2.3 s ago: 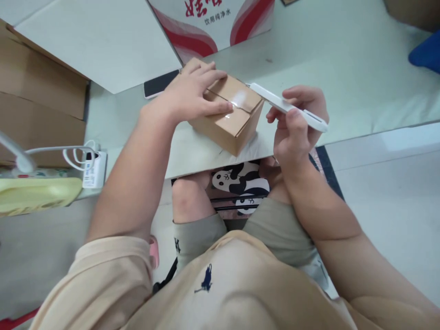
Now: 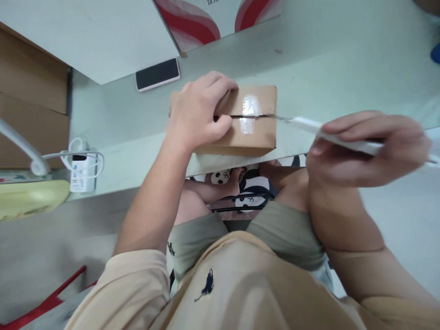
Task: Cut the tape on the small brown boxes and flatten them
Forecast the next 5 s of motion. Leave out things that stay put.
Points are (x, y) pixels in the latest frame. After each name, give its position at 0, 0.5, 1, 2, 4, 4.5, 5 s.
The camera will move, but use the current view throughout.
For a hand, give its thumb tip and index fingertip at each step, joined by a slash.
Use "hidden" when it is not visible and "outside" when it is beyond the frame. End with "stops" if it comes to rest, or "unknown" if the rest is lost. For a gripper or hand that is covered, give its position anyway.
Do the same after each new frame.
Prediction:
white utility knife: (344, 140) (289, 104) stops
small brown cardboard box: (230, 119) (227, 114) (208, 109) (201, 115) (223, 168) (220, 149) (207, 79)
left hand: (228, 122)/(246, 93) (218, 122)/(222, 114) (209, 145)/(180, 122) (143, 126)/(162, 126) unknown
right hand: (388, 113)/(323, 138) (266, 120)/(273, 102) (266, 113)/(265, 104) (237, 146)/(241, 94) (248, 126)/(238, 125) (253, 105)/(255, 71) (283, 77)/(265, 97)

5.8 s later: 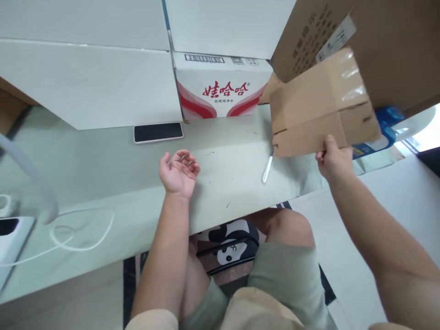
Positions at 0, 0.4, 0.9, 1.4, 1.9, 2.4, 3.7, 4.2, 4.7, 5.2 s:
small brown cardboard box: hidden hidden outside outside hidden (125, 156) (217, 188) (215, 191) (202, 188) (199, 148)
left hand: (166, 153)/(184, 154) (142, 154)/(164, 154) (14, 211)/(31, 211) outside outside (26, 192)/(44, 203) (178, 169)/(178, 140) (192, 169)/(194, 155) (161, 162)/(168, 155) (157, 157)/(172, 164)
right hand: (321, 128)/(328, 137) (262, 126)/(264, 119) (158, 156)/(143, 149) outside outside (153, 144)/(169, 142) (238, 209)/(235, 176) (241, 214)/(224, 192) (251, 192)/(235, 170) (241, 193)/(235, 170)

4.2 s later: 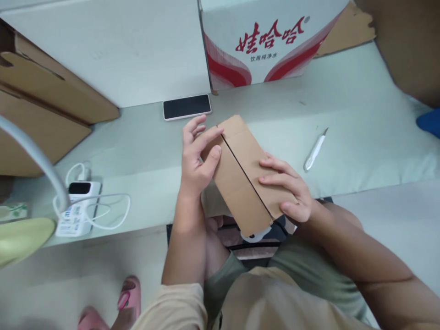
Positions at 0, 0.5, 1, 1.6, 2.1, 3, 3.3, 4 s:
white utility knife: (315, 150) (315, 150) (315, 150) (315, 150) (315, 150) (312, 154) (374, 135) (353, 161)
small brown cardboard box: (246, 176) (230, 170) (228, 122) (263, 118) (266, 130) (251, 144) (260, 145) (271, 155)
left hand: (221, 149)/(222, 131) (187, 139)/(193, 131) (183, 133)/(198, 141) (221, 140)/(229, 148) (241, 156)/(238, 166) (238, 155)/(249, 136) (249, 159)/(256, 138) (276, 185)/(272, 157)
right hand: (278, 208)/(258, 180) (294, 182)/(274, 152) (280, 183)/(274, 152) (288, 196)/(286, 162) (285, 176)/(281, 167) (311, 153)/(309, 153) (357, 130)/(338, 128) (341, 169)/(345, 146)

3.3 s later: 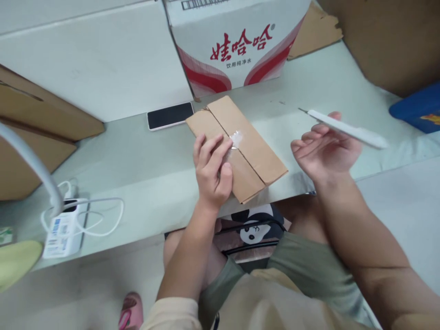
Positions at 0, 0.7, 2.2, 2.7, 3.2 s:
white utility knife: (344, 129) (323, 165) hidden (277, 152) hidden
small brown cardboard box: (237, 148) (247, 158) (246, 150) (227, 146) (246, 143)
left hand: (226, 163)/(232, 143) (253, 186)/(249, 159) (246, 182)/(250, 158) (203, 179)/(206, 154) (210, 176)/(204, 154)
right hand: (326, 127)/(310, 126) (302, 166)/(305, 144) unknown

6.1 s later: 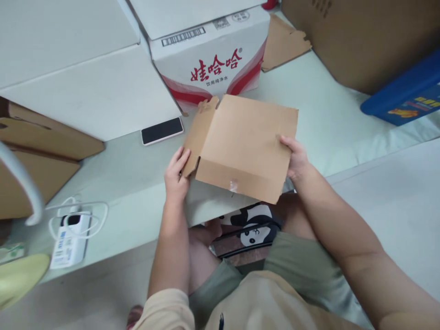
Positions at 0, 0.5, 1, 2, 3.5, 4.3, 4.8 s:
small brown cardboard box: (242, 148) (258, 137) hidden hidden hidden hidden hidden
small brown cardboard box: (45, 135) (45, 135) (45, 135) (45, 135) (210, 165) (215, 168) (195, 139)
left hand: (191, 166)/(190, 153) (159, 164)/(156, 151) (163, 161)/(162, 148) (50, 221)/(63, 209) (109, 191)/(128, 186) (161, 168)/(164, 164) (136, 168)/(141, 165)
right hand: (284, 132)/(267, 138) (312, 137)/(305, 139) unknown

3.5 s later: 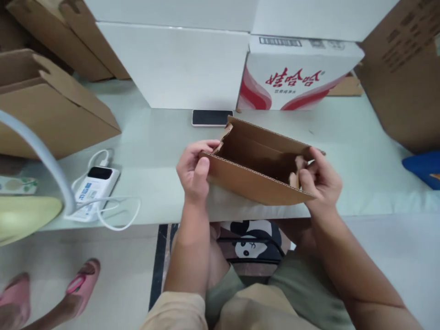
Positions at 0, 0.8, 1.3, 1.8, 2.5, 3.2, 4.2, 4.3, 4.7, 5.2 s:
white utility knife: (310, 178) (310, 178) (310, 178) (310, 178) (310, 178) (309, 168) (318, 188) (318, 189) (326, 207) (380, 222)
small brown cardboard box: (261, 163) (259, 168) (245, 134) (277, 138) (269, 151) (259, 155) (266, 155) stops
left hand: (207, 153)/(212, 155) (236, 149)/(235, 147) (200, 141)/(200, 140) unknown
right hand: (301, 169)/(306, 147) (321, 180)/(301, 169) (298, 184)/(285, 155) (308, 184)/(314, 150) (303, 171)/(294, 157) (308, 171)/(310, 160) unknown

